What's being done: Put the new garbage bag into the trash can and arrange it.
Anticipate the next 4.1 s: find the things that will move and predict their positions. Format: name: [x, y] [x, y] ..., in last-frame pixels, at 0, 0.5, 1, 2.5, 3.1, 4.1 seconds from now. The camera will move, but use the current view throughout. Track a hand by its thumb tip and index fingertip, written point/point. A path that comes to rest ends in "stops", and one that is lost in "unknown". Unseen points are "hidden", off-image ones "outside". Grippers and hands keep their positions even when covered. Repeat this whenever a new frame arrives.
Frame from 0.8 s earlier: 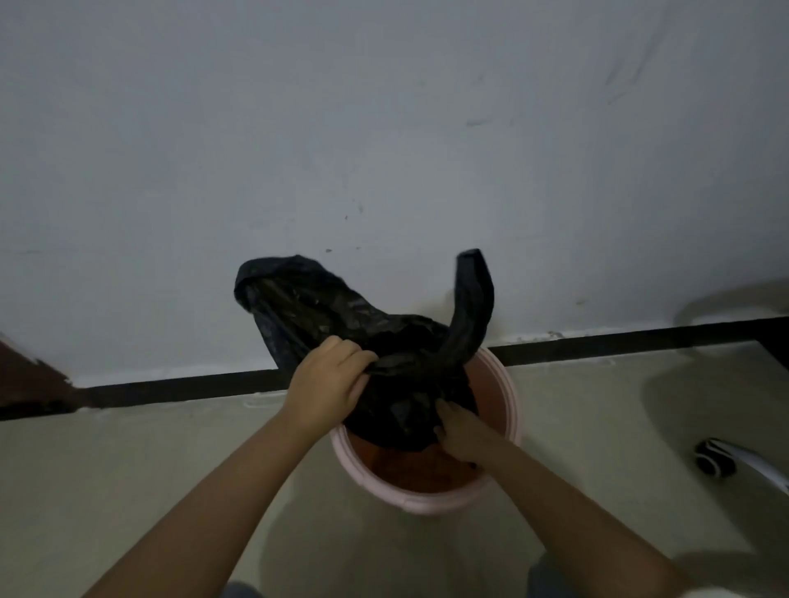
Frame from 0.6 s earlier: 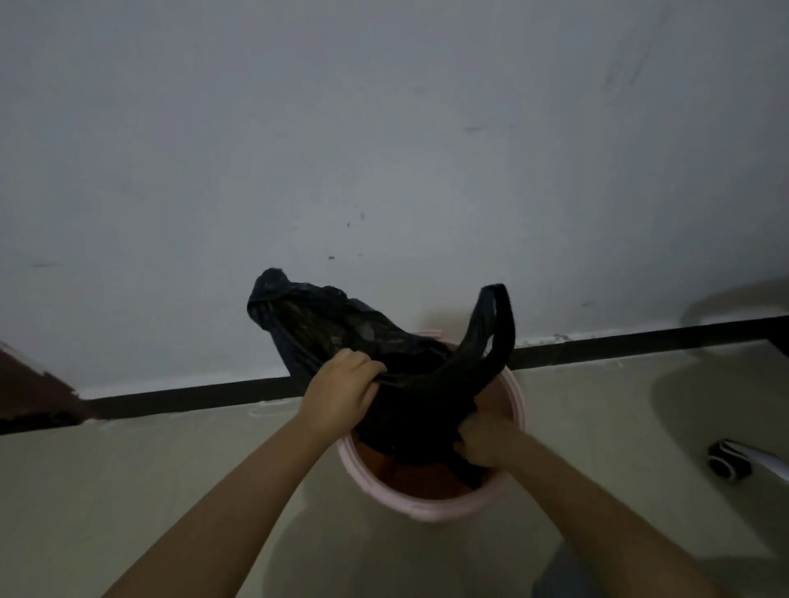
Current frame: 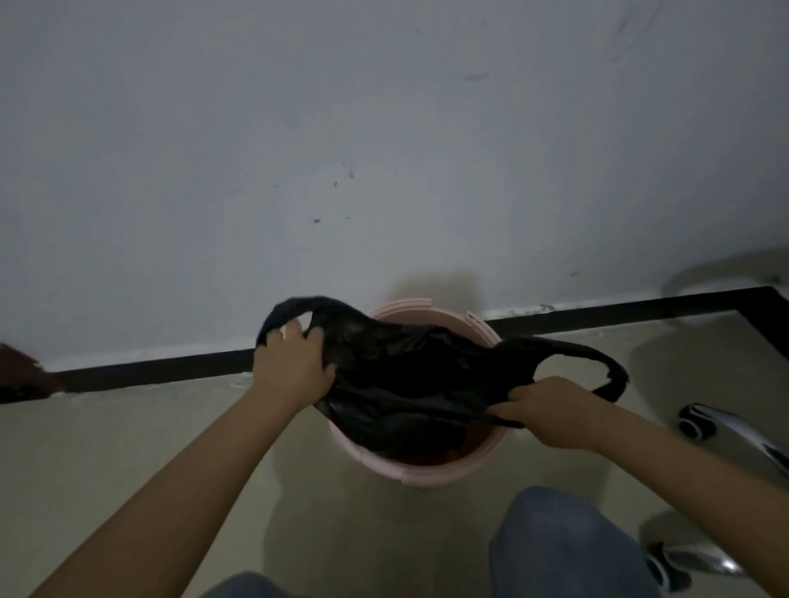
black plastic garbage bag: [417, 380] [424, 423] [425, 417] [417, 389] stops
left hand: [335, 358]/[316, 332] [310, 509]/[304, 455] [336, 349]/[332, 349] [302, 340]/[304, 348] [330, 353]/[330, 347] [368, 363]/[355, 339]
right hand: [511, 405]/[473, 400] [542, 498]/[496, 487] [485, 366]/[493, 373] [476, 307]/[482, 306] [515, 363]/[495, 367] [452, 372]/[454, 365]

